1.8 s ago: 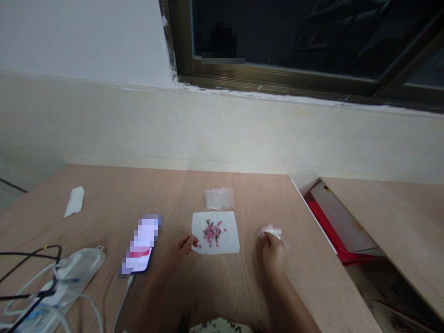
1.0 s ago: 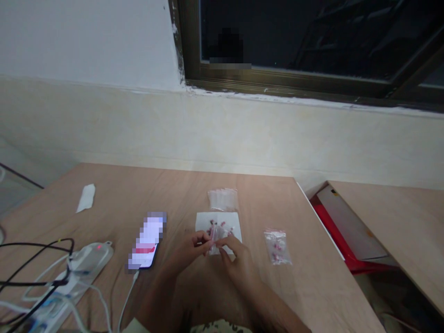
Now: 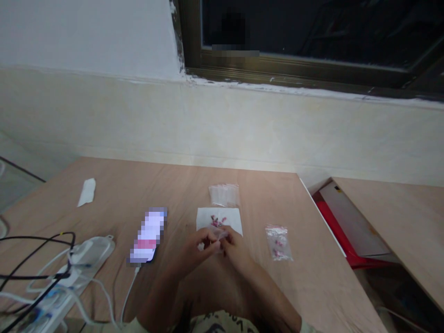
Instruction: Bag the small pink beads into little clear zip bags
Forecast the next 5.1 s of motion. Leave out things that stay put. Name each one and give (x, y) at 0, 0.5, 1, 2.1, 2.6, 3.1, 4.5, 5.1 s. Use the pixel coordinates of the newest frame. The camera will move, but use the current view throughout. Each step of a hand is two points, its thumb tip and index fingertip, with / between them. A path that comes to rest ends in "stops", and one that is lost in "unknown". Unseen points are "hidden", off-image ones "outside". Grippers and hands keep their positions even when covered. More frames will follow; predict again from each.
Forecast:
small clear zip bag: (218, 235) (215, 232) (204, 235) (213, 227) (214, 228) (218, 228) (225, 232) (222, 236)
left hand: (217, 242)/(215, 247) (204, 233)/(203, 238) (195, 237)/(193, 241) (206, 222)/(203, 225) (206, 223)/(203, 226) (216, 228)/(210, 239) (214, 229)/(214, 232) (219, 233)/(218, 237)
right hand: (218, 238)/(215, 235) (222, 225)/(223, 225) (218, 235)/(219, 238) (222, 227)/(223, 236) unknown

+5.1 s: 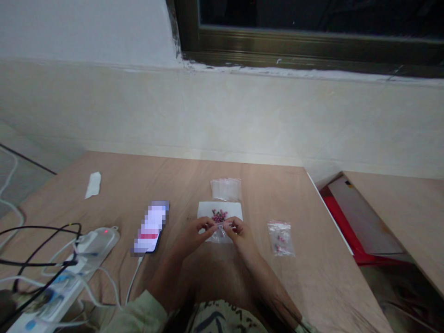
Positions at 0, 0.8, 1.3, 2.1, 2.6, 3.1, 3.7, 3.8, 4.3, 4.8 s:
small clear zip bag: (219, 232) (221, 226) (235, 191) stops
small clear zip bag: (281, 239) (281, 239) (281, 239) (281, 236) (263, 237) (216, 238) (213, 243) (213, 241) (216, 234) (218, 230)
left hand: (217, 228)/(217, 232) (209, 218)/(209, 222) (198, 217)/(200, 223) (200, 222)/(202, 228) (209, 228)/(213, 223) (215, 230)/(215, 233) (219, 238)/(216, 245) (218, 235)/(215, 242) (219, 233)/(214, 238) (208, 225)/(210, 229)
right hand: (224, 224)/(223, 227) (230, 226)/(231, 234) (248, 199)/(254, 197) (273, 234)/(269, 228) (257, 231)/(254, 228) (229, 222)/(232, 220) (219, 235)/(221, 244) (221, 234)/(223, 243) (217, 233)/(213, 231) (220, 226)/(219, 226)

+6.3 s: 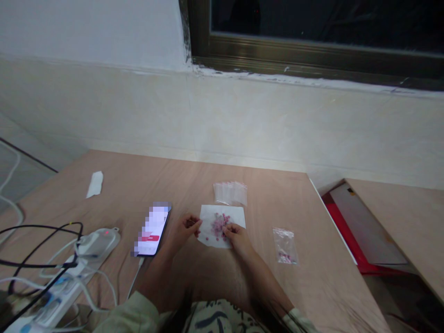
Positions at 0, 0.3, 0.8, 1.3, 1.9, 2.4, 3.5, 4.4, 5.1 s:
small clear zip bag: (214, 228) (215, 227) (215, 227) (219, 224) (223, 230) (224, 234) (227, 227) (243, 196) (243, 196)
small clear zip bag: (285, 246) (285, 246) (285, 246) (285, 246) (285, 246) (285, 246) (285, 246) (284, 237) (226, 235)
left hand: (202, 222)/(199, 224) (205, 222)/(201, 224) (203, 222)/(199, 223) (211, 239)/(209, 238) (211, 219)/(214, 222) (218, 228)/(218, 233) (211, 217)/(213, 222) (204, 217)/(205, 225) (223, 232)/(221, 239)

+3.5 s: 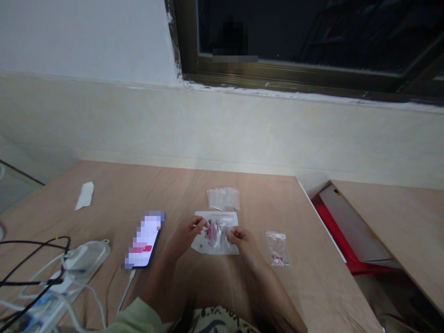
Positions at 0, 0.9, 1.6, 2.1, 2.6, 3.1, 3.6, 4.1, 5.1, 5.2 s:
small clear zip bag: (220, 232) (235, 200) stops
small clear zip bag: (277, 249) (275, 239) (216, 236) (212, 243) (208, 237) (214, 235) (211, 230) (201, 235) (204, 229) (208, 232)
left hand: (204, 222)/(206, 228) (197, 223)/(199, 231) (215, 237)/(214, 245) (216, 248)/(213, 251) (203, 230)/(200, 238) (203, 232)/(204, 241) (199, 234)/(197, 237) (193, 237)/(189, 239) (197, 228)/(192, 233) (197, 229)/(193, 233)
right hand: (228, 230)/(230, 237) (268, 243)/(272, 236) (225, 243)/(214, 238) (212, 239)/(216, 248) (216, 233)/(221, 241) (220, 232)/(217, 237) (222, 223)/(224, 227) (213, 233)/(215, 239) (216, 231)/(218, 238) (216, 231)/(219, 238)

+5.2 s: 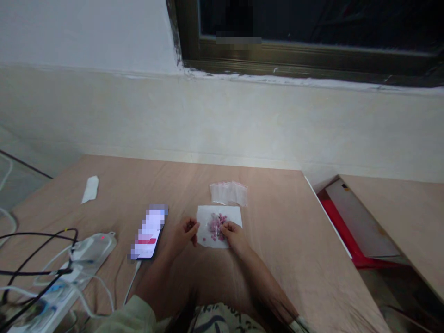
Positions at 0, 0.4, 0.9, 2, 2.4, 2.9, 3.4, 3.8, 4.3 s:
small clear zip bag: (210, 227) (212, 227) (211, 226) (220, 225) (221, 223) (221, 225) (219, 229) (224, 220) (244, 194)
left hand: (199, 223)/(195, 227) (202, 223)/(200, 232) (201, 223)/(197, 233) (211, 218)/(213, 217) (213, 215)/(213, 215) (215, 216)/(215, 216) (215, 219)/(216, 221) (208, 209)/(212, 211) (197, 228)/(197, 231)
right hand: (219, 226)/(222, 232) (220, 224)/(223, 232) (220, 223)/(222, 231) (233, 215)/(228, 212) (231, 214)/(232, 217) (228, 214)/(229, 218) (224, 219)/(226, 221) (233, 218)/(234, 225) (255, 193)/(256, 197)

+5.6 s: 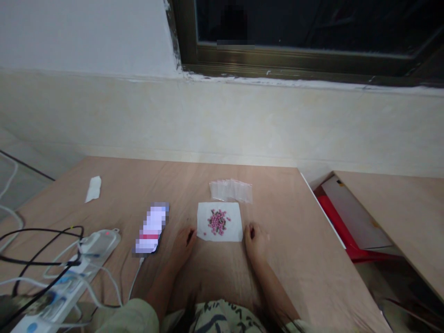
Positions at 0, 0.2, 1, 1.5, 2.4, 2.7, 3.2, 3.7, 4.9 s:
small clear zip bag: (243, 192) (243, 192) (243, 192) (243, 192) (234, 204) (229, 210) (217, 224) (214, 230) (208, 224)
left hand: (196, 232)/(197, 235) (196, 232)/(197, 234) (196, 231)/(197, 233) (196, 231)/(197, 233) (194, 229)/(195, 231) (206, 220)/(210, 214) (211, 229)/(206, 232) (214, 233)/(215, 237) (201, 225)/(211, 212)
right hand: (249, 227)/(249, 233) (249, 227)/(248, 232) (249, 227)/(248, 233) (250, 207)/(251, 197) unknown

